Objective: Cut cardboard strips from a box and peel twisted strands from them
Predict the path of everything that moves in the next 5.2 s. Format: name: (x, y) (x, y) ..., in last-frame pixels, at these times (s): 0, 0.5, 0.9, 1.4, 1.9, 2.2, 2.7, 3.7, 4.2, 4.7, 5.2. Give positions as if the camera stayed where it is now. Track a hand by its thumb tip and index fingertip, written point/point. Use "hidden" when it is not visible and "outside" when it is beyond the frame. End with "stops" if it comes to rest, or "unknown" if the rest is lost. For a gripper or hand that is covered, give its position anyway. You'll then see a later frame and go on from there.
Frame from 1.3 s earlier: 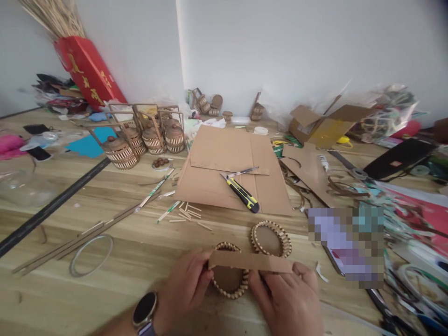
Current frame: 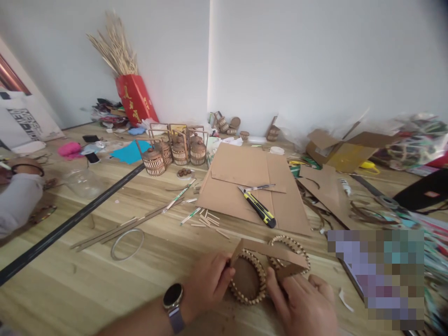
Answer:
right hand: (270, 273)/(275, 286) (270, 273)/(275, 287) (270, 273)/(276, 290) (269, 272)/(274, 288) (270, 272)/(279, 297) (268, 272)/(280, 297) (270, 270)/(279, 296) (275, 269)/(280, 297) (274, 269)/(280, 297) (275, 287)/(288, 307) (272, 274)/(284, 294)

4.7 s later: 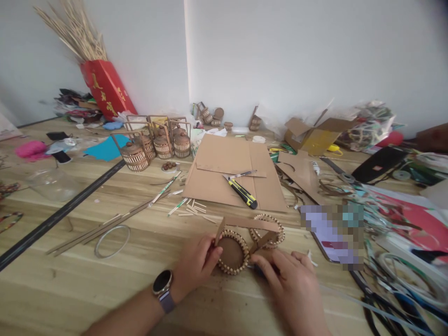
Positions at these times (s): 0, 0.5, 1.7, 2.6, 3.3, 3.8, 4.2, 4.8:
woven basket base with cardboard handle: (232, 250) (232, 250) (221, 227) (223, 232) (226, 234) stops
round woven basket tier: (267, 230) (267, 230) (266, 229) (226, 219) (228, 218) (229, 220) stops
left hand: (219, 247)/(220, 242) (219, 244)/(219, 246) (211, 222)/(210, 226) (207, 228)/(213, 224) (210, 227)/(213, 220) (210, 228)/(215, 222) (210, 228)/(215, 221) (230, 249)/(210, 203)
right hand: (254, 256)/(266, 271) (251, 246)/(263, 261) (273, 243)/(272, 248) (238, 236)/(232, 241) (243, 234)/(234, 238) (244, 237)/(234, 239) (241, 238)/(233, 238) (248, 240)/(246, 227)

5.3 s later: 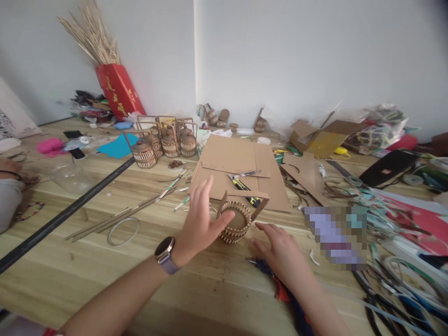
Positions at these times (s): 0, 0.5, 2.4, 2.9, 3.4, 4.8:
woven basket base with cardboard handle: (233, 231) (231, 231) (157, 210) stops
round woven basket tier: (235, 217) (235, 218) (153, 198) stops
left hand: (233, 214)/(214, 177) (217, 178)/(226, 186) (112, 171)/(111, 174) (220, 211)/(221, 212) (215, 193)/(226, 188) (220, 187)/(225, 184)
right hand: (254, 238)/(252, 225) (262, 226)/(259, 208) unknown

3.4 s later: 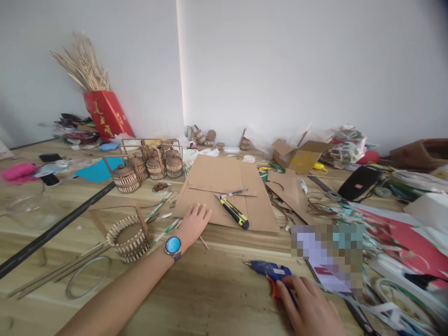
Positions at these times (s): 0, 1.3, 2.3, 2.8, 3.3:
left hand: (200, 218)/(212, 211) (205, 211)/(211, 206) outside/(135, 326) outside/(168, 330) outside

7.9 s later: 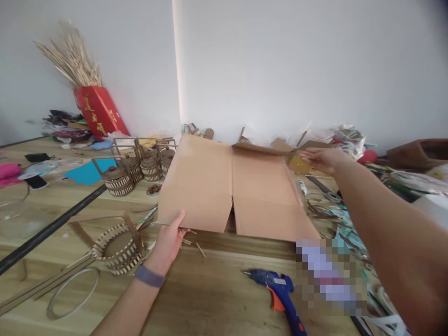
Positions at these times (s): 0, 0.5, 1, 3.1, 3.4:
flattened cardboard box with flaps: (232, 189) (229, 193) (234, 191) (250, 215) (247, 218)
left hand: (184, 211)/(179, 207) (189, 214)/(183, 207) (192, 208)/(189, 201) (185, 256)/(180, 242) (187, 258)/(178, 244)

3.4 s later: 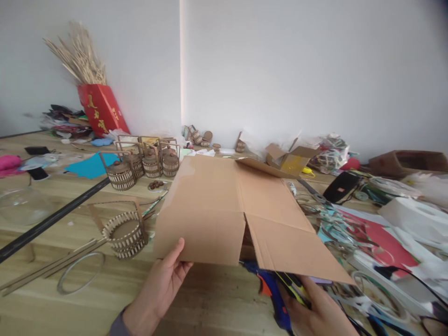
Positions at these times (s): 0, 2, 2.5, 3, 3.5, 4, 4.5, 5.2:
yellow and black utility knife: (293, 288) hidden hidden (241, 250) (200, 237) (183, 237) (178, 238) (177, 240)
flattened cardboard box with flaps: (242, 209) (233, 227) (231, 233) (229, 231) (228, 225) stops
left hand: (188, 242)/(180, 231) (180, 266)/(173, 258) (176, 282)/(167, 270) (165, 329)/(178, 318) (168, 283)/(182, 261) (170, 282)/(183, 260) (173, 281)/(183, 262) (170, 288)/(181, 261)

